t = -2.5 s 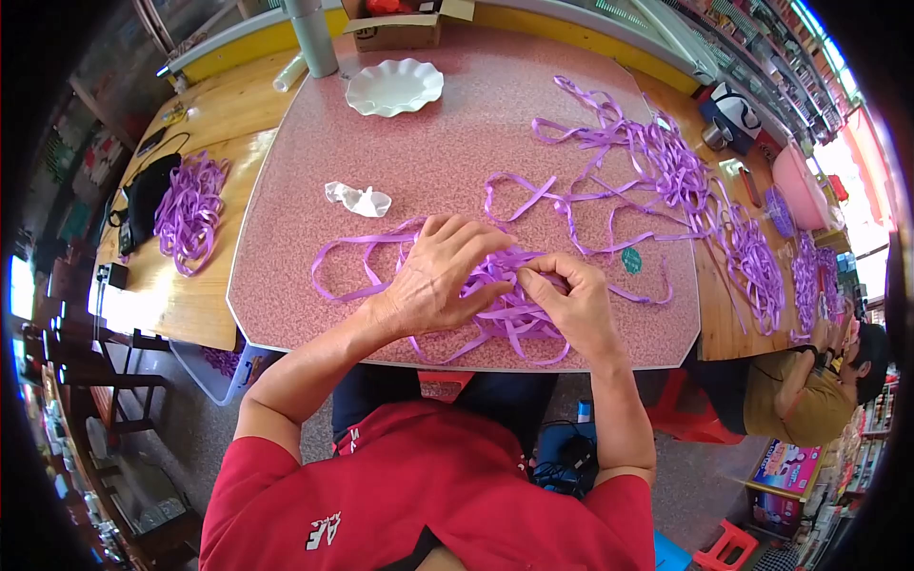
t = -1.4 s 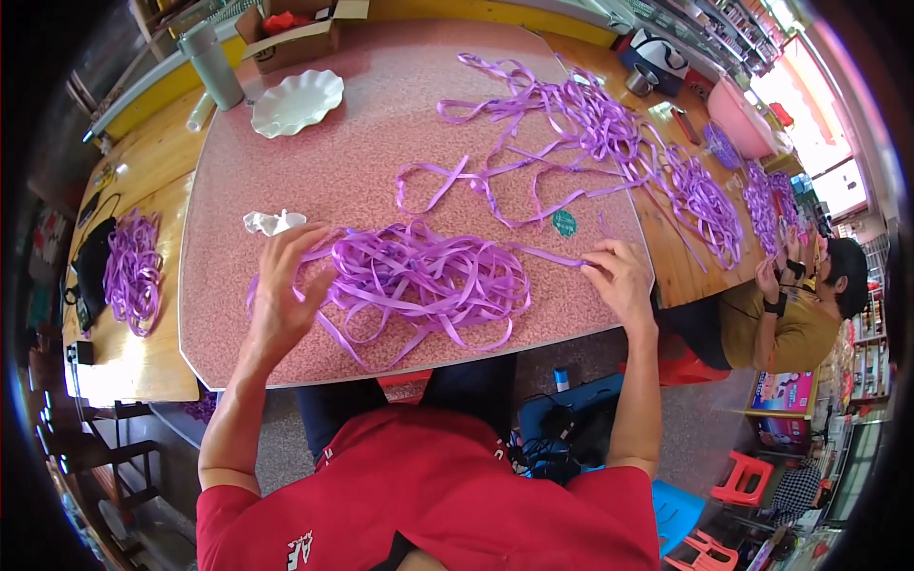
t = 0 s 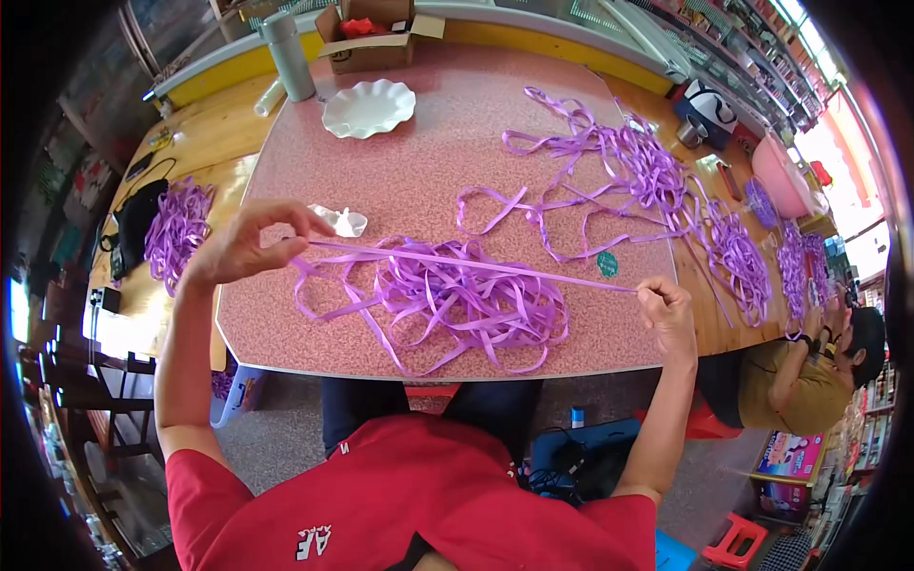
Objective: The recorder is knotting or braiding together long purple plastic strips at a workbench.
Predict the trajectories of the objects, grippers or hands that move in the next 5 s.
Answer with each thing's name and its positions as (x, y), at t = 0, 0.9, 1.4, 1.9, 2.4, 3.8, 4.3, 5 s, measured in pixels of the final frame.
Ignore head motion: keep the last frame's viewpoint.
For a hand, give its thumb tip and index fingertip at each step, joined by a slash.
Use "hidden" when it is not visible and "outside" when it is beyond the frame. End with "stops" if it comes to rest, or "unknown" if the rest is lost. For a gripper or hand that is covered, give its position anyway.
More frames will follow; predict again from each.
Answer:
purple ribbon strip: (471, 264) (490, 264) (476, 260) (457, 255) (514, 226) (516, 276) (515, 279) (510, 286)
left hand: (308, 248)/(306, 244) (412, 247)/(424, 250) (574, 285)/(612, 297) (553, 282)/(592, 294) (330, 154)/(357, 144) (493, 280)/(501, 269) (494, 284)/(505, 275) (495, 291)/(506, 285)
right hand: (640, 290)/(636, 293) (658, 289)/(655, 281) (623, 322)/(618, 316) (593, 321)/(596, 298) (715, 330)/(709, 312) (537, 273)/(535, 254) (517, 286)/(516, 265) (517, 292)/(519, 279)

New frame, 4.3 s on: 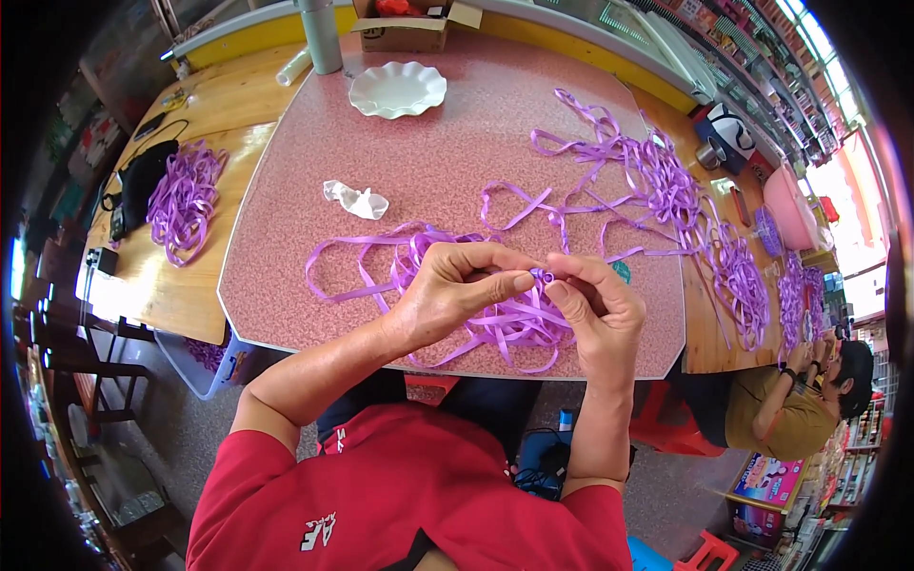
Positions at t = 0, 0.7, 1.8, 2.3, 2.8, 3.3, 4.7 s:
purple ribbon strip: (544, 280) (539, 286) (540, 286) (544, 291) (538, 287) (536, 287) (525, 316)
left hand: (523, 283)/(533, 274) (524, 290)/(533, 284) (527, 292)/(533, 283) (525, 298)/(537, 284) (524, 294)/(530, 282) (526, 294)/(532, 276) (517, 333)/(499, 310)
right hand: (546, 287)/(549, 266) (546, 293)/(551, 281) (549, 291)/(554, 282) (558, 298)/(559, 289) (545, 288)/(543, 283) (543, 283)/(543, 277) (537, 305)/(533, 306)

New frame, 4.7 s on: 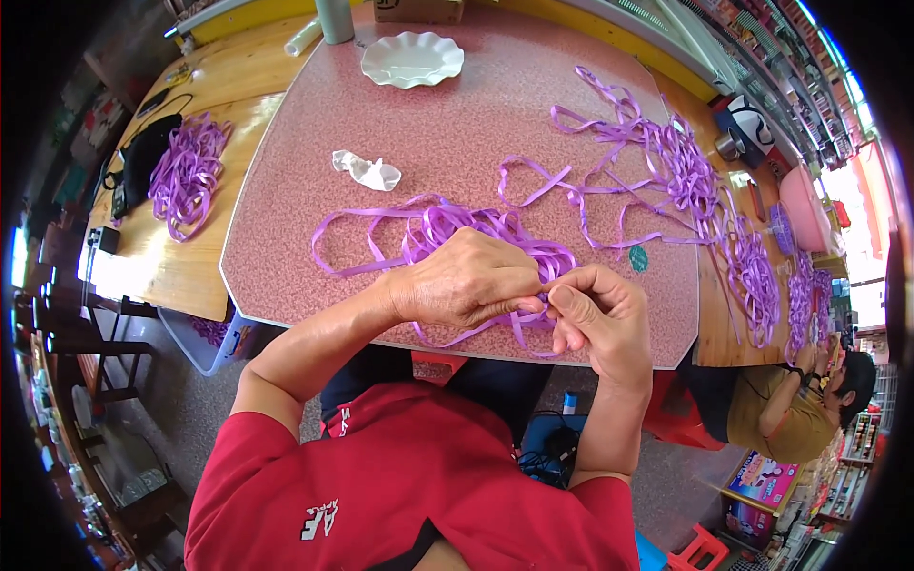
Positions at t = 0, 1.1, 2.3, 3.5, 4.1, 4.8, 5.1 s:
left hand: (536, 316)/(517, 291) (532, 304)/(536, 302) (548, 293)/(552, 290) (534, 277)/(542, 307) (530, 266)/(541, 300) (536, 288)/(540, 295) (535, 285)/(537, 293)

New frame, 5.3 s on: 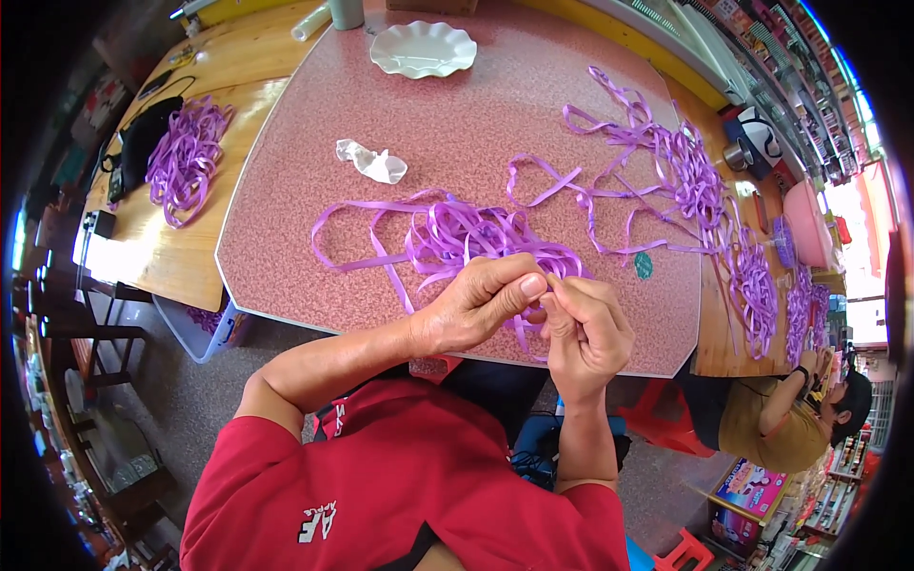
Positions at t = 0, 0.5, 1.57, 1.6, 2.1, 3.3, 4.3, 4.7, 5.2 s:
purple ribbon strip: (540, 301) (529, 285) hidden hidden hidden hidden hidden hidden hidden
purple ribbon strip: (563, 181) (563, 181) (520, 182) (529, 185) (605, 192) (560, 159) (572, 211) (577, 222) (572, 235)
left hand: (540, 284)/(550, 297) (525, 270)/(530, 277) (513, 192)/(522, 165) (517, 193)/(523, 175) (577, 216)/(578, 208) (465, 84)/(448, 66) (537, 186)/(520, 198) (543, 208)/(537, 218) (543, 202)/(543, 216)
right hand: (540, 295)/(551, 281) (547, 289)/(548, 273) (524, 185)/(524, 185) (536, 189)/(537, 190) (633, 168)/(617, 164) (539, 152)/(540, 148) (542, 205)/(545, 196) (554, 218)/(556, 208) (560, 228)/(560, 223)

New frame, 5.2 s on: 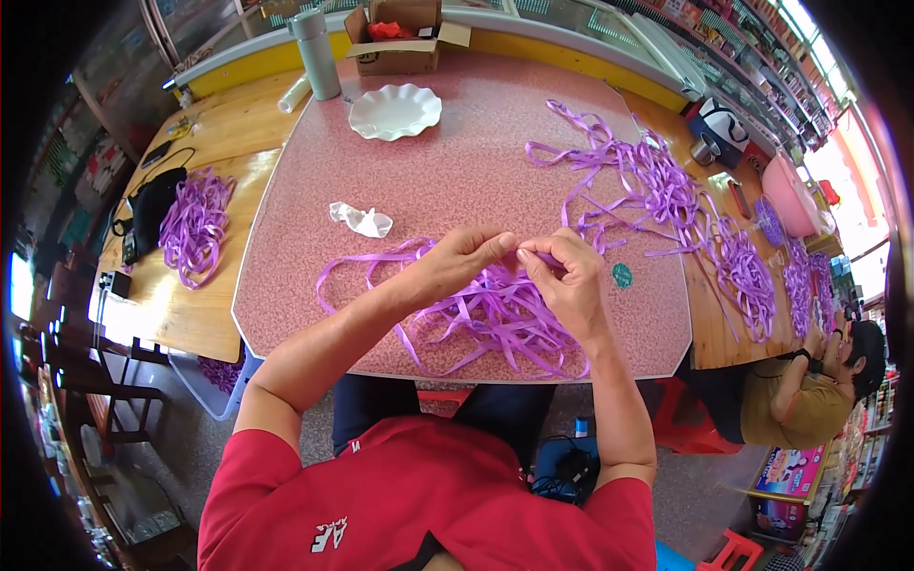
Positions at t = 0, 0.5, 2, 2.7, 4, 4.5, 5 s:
purple ribbon strip: (536, 257) (532, 268) (518, 262) (522, 254) (531, 257) (522, 255) (523, 261)
left hand: (509, 234)/(514, 247) (506, 271)/(506, 280) (501, 239)/(516, 250) (515, 256)/(515, 253) (504, 262)/(519, 250) (514, 262)/(516, 263) (509, 262)/(512, 258)

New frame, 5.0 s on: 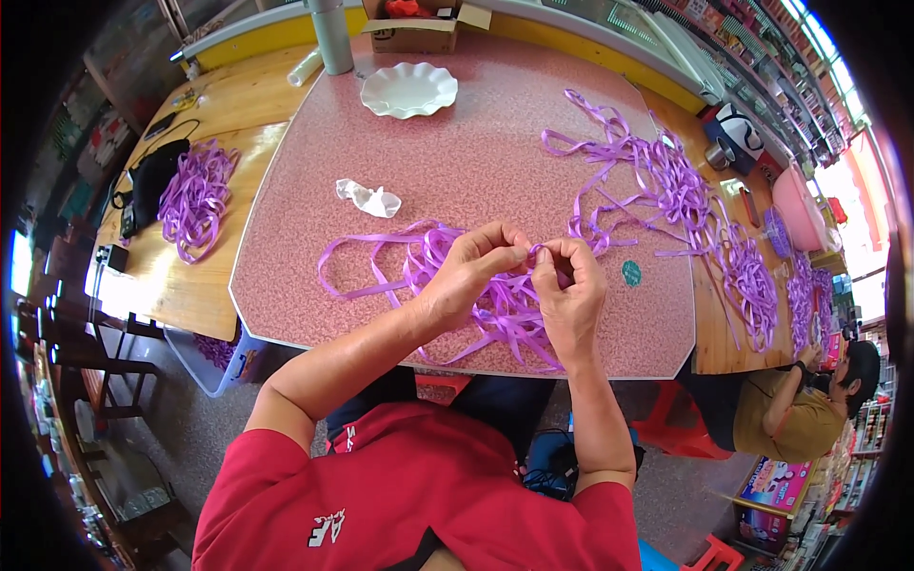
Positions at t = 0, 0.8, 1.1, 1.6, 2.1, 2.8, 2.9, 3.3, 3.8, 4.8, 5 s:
purple ribbon strip: (536, 251) (574, 231) (574, 233) (576, 228) (550, 255) (525, 249) (520, 242) (517, 254) (520, 244) (525, 246) (518, 249)
left hand: (521, 252)/(525, 247) (513, 246)/(510, 256) (512, 250)/(505, 256) (522, 241)/(510, 264) (513, 259)/(516, 264) (513, 271)/(514, 259) (514, 269)/(513, 256) (501, 229)/(514, 236) (512, 250)/(515, 239) (499, 259)/(516, 246) (501, 260)/(510, 246)
right hand: (539, 254)/(544, 253) (577, 241)/(579, 242) (519, 258)/(516, 241) (528, 257)/(530, 251) (550, 248)/(550, 234) (525, 252)/(516, 260) (526, 248)/(516, 253) (529, 257)/(530, 250) (527, 257)/(531, 248) (533, 251)/(524, 252) (524, 262)/(524, 252)

